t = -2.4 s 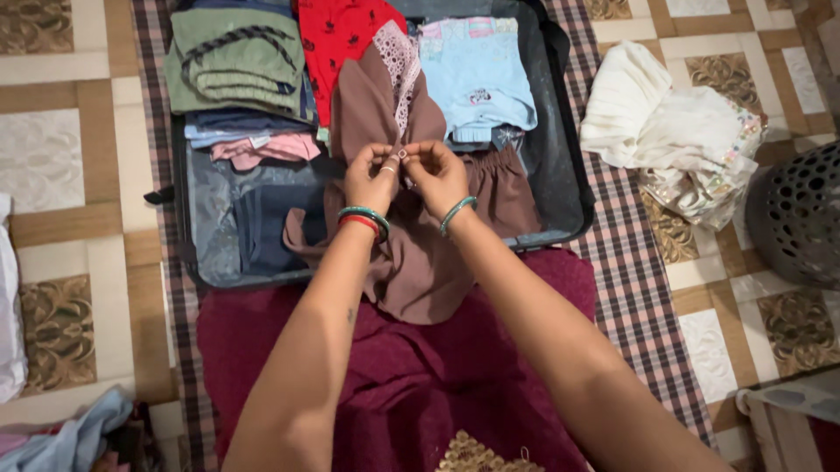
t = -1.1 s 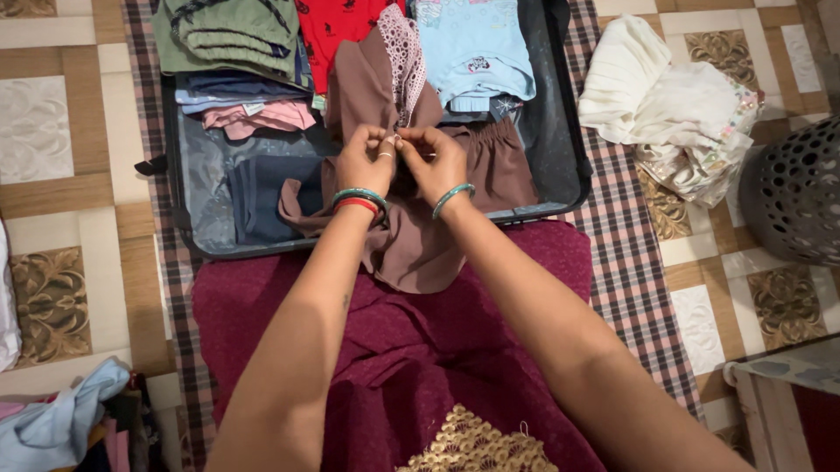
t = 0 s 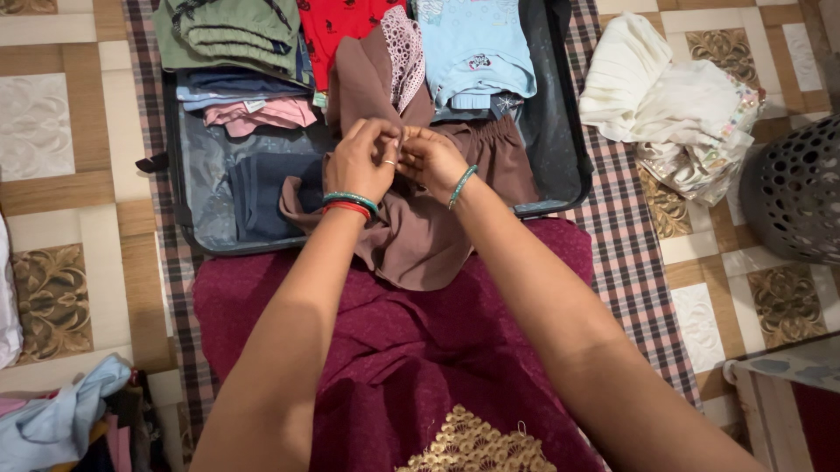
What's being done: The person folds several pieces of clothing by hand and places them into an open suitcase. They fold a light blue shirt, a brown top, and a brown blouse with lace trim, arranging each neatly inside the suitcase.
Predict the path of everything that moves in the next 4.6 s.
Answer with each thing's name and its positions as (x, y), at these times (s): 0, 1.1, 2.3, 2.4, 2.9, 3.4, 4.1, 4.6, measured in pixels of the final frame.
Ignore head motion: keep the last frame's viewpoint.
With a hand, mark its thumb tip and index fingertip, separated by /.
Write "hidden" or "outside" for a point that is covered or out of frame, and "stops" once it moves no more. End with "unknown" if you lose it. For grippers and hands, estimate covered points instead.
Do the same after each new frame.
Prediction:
left hand: (395, 144)/(393, 133) (393, 149)/(388, 142) (380, 134)/(384, 130) (376, 129)/(377, 126) (369, 127)/(372, 126) (375, 143)/(378, 142) (390, 148)/(389, 142) (394, 147)/(395, 145)
right hand: (405, 141)/(397, 135) (405, 142)/(405, 134) (404, 138)/(408, 123) (404, 143)/(406, 127) (403, 164)/(402, 151) (424, 142)/(417, 137) (432, 139)/(427, 128) (404, 156)/(414, 140)

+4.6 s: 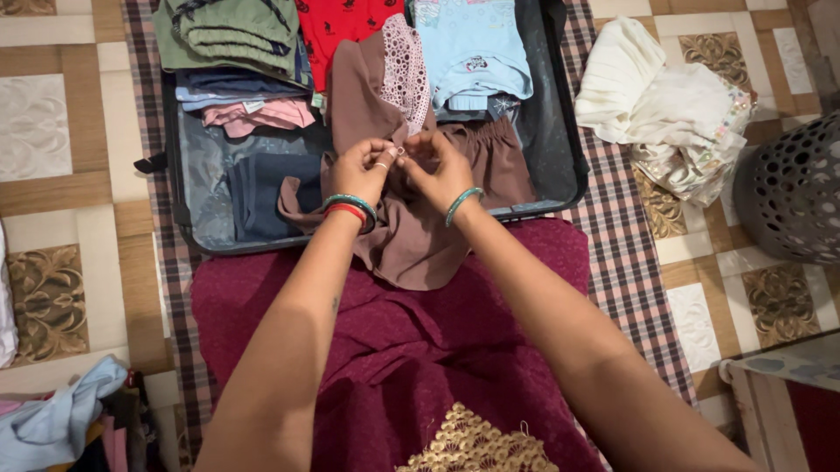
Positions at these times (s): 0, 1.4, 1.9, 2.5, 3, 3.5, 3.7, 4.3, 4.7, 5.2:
left hand: (392, 150)/(393, 148) (370, 161)/(368, 165) (370, 170)/(368, 171) (393, 183)/(383, 173) (382, 184)/(370, 174) (385, 182)/(377, 173) (383, 181)/(377, 174) (388, 184)/(388, 177) (384, 181)/(385, 175) (388, 187)/(378, 178)
right hand: (402, 158)/(412, 142) (418, 167)/(418, 154) (406, 185)/(410, 180) (401, 184)/(404, 171) (398, 191)/(392, 177) (394, 191)/(395, 180) (396, 190)/(393, 180) (398, 188)/(402, 181) (397, 187)/(398, 169) (398, 187)/(397, 178)

